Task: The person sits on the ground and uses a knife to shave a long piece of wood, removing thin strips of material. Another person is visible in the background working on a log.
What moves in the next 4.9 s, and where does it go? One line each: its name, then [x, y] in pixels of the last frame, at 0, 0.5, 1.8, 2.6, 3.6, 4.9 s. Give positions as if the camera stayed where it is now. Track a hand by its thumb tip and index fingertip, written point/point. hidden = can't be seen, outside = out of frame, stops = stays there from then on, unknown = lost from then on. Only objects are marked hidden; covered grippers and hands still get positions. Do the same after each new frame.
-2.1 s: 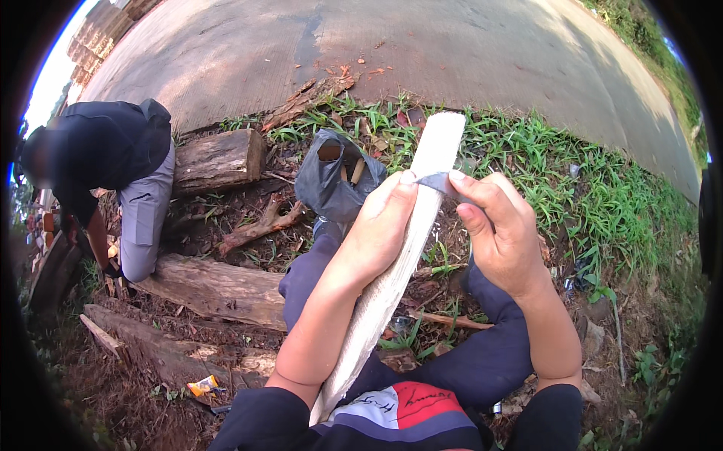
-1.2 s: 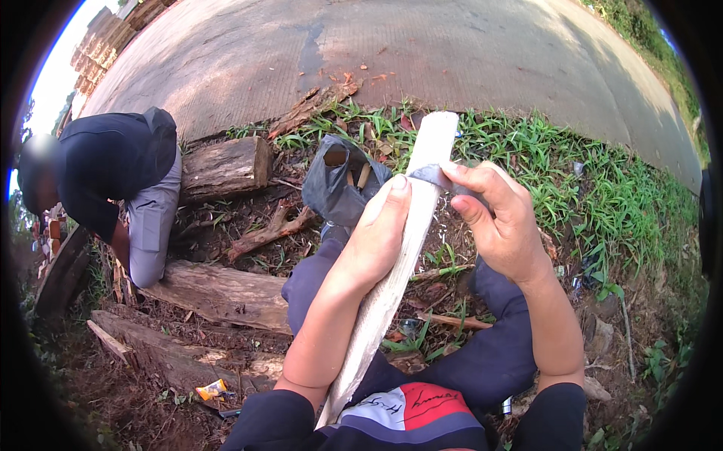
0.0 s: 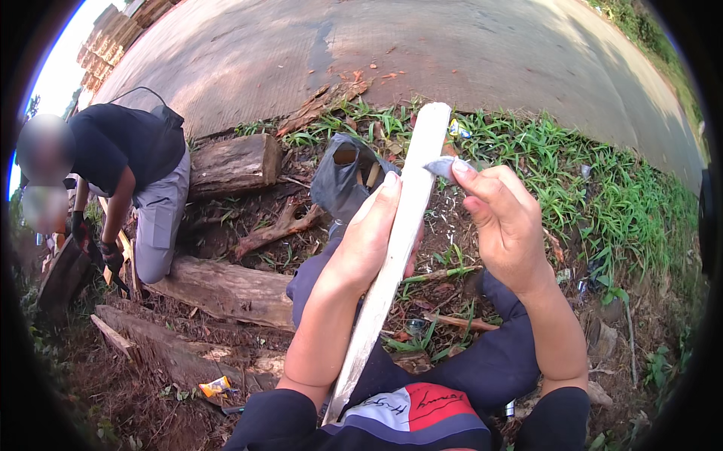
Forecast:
long pale piece of wood: [391, 271] [402, 277] [413, 288] [405, 279] [409, 285] [409, 294]
curved knife with wooden handle: [447, 169] [457, 159] [511, 130] [477, 173] [497, 152] [501, 128]
left hand: [388, 172]/[429, 203] [400, 173]/[435, 207] [423, 184]/[454, 220] [414, 180]/[445, 210] [411, 187]/[447, 224] [422, 186]/[442, 213]
right hand: [469, 195]/[459, 164] [476, 193]/[465, 162] [505, 147]/[500, 119] [492, 191]/[486, 156] [491, 174]/[490, 143] [495, 139]/[495, 116]

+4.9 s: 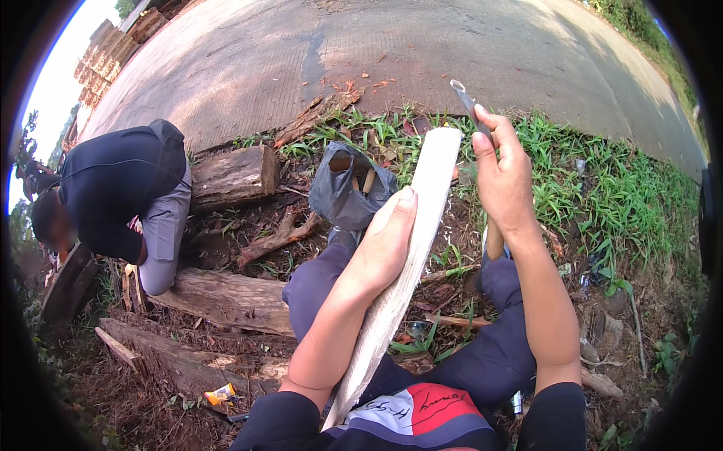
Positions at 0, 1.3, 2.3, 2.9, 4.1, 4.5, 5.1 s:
long pale piece of wood: [401, 286] [409, 285] [436, 287] [437, 285] [394, 285] stops
curved knife with wooden handle: [480, 124] [466, 193] [551, 131] [513, 144] [461, 185] [439, 199] [447, 191]
left hand: [406, 182]/[428, 209] [414, 180]/[433, 194] [448, 187]/[457, 208] [448, 187]/[462, 206] [395, 184]/[432, 192] [396, 179]/[429, 204] [402, 176]/[428, 198]
right hand: [475, 135]/[474, 112] [470, 200]/[463, 174] [535, 142]/[533, 122] [517, 166]/[513, 142] [455, 211]/[449, 184] [448, 224]/[439, 196] [452, 219]/[445, 190]

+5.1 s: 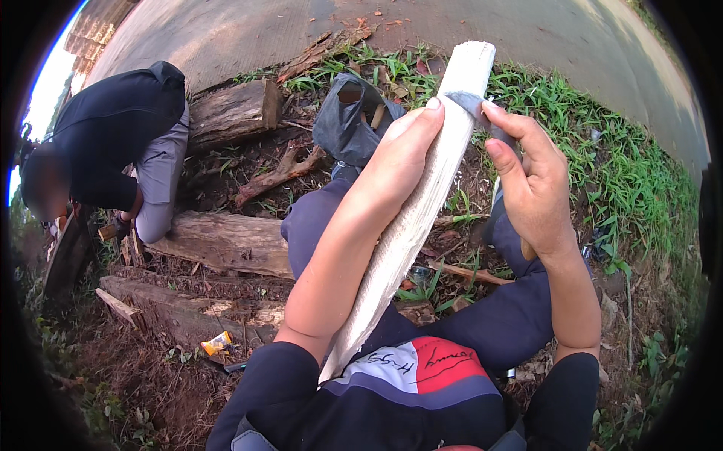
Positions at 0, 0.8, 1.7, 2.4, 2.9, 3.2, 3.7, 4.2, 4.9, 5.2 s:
long pale piece of wood: [418, 216] [399, 202] [413, 202] [419, 201] [416, 208] [427, 206] [433, 215] [436, 214] [441, 224] [369, 194]
curved knife with wooden handle: [483, 116] [407, 241] [449, 162] [468, 138] [467, 149] [529, 99] [544, 101] [496, 133] [546, 86] [462, 148]
left hand: [432, 94]/[457, 125] [417, 88]/[454, 116] [438, 93]/[474, 133] [444, 97]/[482, 135] [444, 93]/[481, 135] [456, 98]/[488, 143] [460, 103]/[486, 147] [461, 102]/[486, 146] [462, 104]/[483, 146] [369, 80]/[401, 114]
right hand: [486, 148]/[482, 114] [439, 249]/[420, 226] [475, 187]/[461, 158] [492, 157]/[486, 125] [489, 173]/[484, 139] [522, 130]/[521, 100] [541, 113]/[539, 84] [513, 144]/[510, 115] [536, 92]/[534, 75] [459, 154]/[462, 137]

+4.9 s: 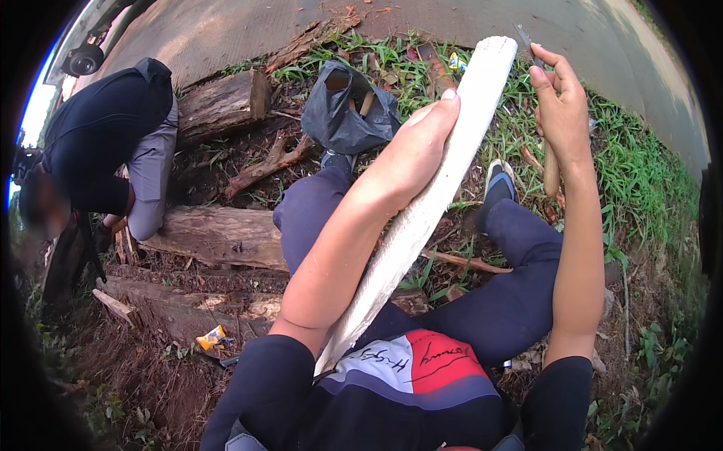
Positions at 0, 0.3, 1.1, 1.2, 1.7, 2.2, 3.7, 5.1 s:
long pale piece of wood: [427, 210] [350, 180] [265, 118] [262, 118] [272, 116] [271, 128] [297, 190] [370, 121]
curved knife with wooden handle: [539, 68] [454, 133] [436, 187] stops
dark gray plastic bag: [349, 110] [349, 110] [328, 114] [330, 115] [339, 115] [343, 110] [315, 85] [315, 85]
blue-handled chisel: hidden hidden hidden hidden hidden hidden [470, 37] [450, 126]
left hand: [447, 84]/[471, 128] [348, 63]/[383, 97] [243, 84]/[279, 100] [240, 89]/[277, 102] [245, 97]/[285, 113] [248, 101]/[278, 116] [282, 64]/[334, 85] [356, 18]/[404, 53]
right hand: [528, 74]/[525, 57] [450, 140]/[453, 123] [290, 160]/[289, 144] [296, 164]/[289, 151] [318, 124]/[320, 120] [324, 127]/[326, 125] [499, 103]/[493, 80] [451, 182]/[443, 132]

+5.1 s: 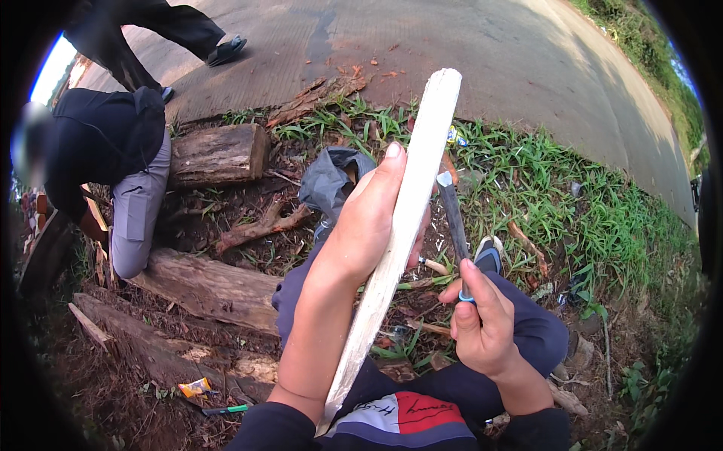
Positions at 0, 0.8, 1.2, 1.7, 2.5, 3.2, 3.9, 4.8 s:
long pale piece of wood: [395, 255] [402, 265] [405, 274] [410, 283] [407, 299] [365, 290] [383, 311] [334, 291]
blue-handled chisel: [462, 254] [472, 249] [468, 242] [474, 239] [482, 239] [428, 256] [449, 211] outside
left hand: [393, 141]/[431, 181] [404, 147]/[432, 202] [407, 156]/[436, 198] [417, 175]/[444, 202] [412, 186]/[438, 211] [360, 176]/[391, 215] [379, 197]/[413, 214] [317, 187]/[352, 218]
right hand: [457, 303]/[456, 261] [467, 301]/[467, 249] [463, 292]/[470, 239] [473, 291]/[479, 235] [478, 263]/[482, 206] [430, 310]/[433, 252] [438, 262]/[450, 202] unknown

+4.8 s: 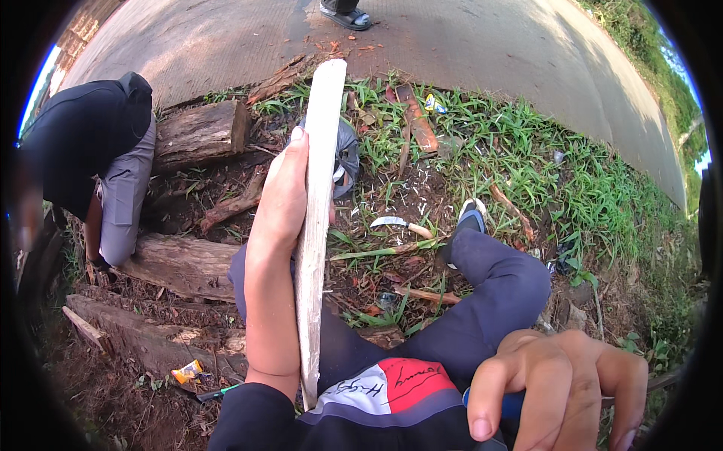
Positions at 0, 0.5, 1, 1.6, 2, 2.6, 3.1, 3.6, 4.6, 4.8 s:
long pale piece of wood: [314, 231] [324, 241] [325, 231] [342, 232] [342, 230] [355, 227] [358, 220] [341, 233] [341, 248] [341, 246]
blue-handled chisel: [514, 405] hidden hidden [475, 216] [413, 224] [406, 146] [396, 173] [378, 224] [372, 196] [373, 200]
left hand: [296, 125]/[331, 158] [314, 124]/[346, 155] [312, 123]/[344, 158] [330, 119]/[363, 159] [325, 122]/[362, 162] [339, 133]/[385, 174] [348, 138]/[392, 172] [331, 124]/[361, 162] [332, 136]/[342, 160] [331, 136]/[345, 160]

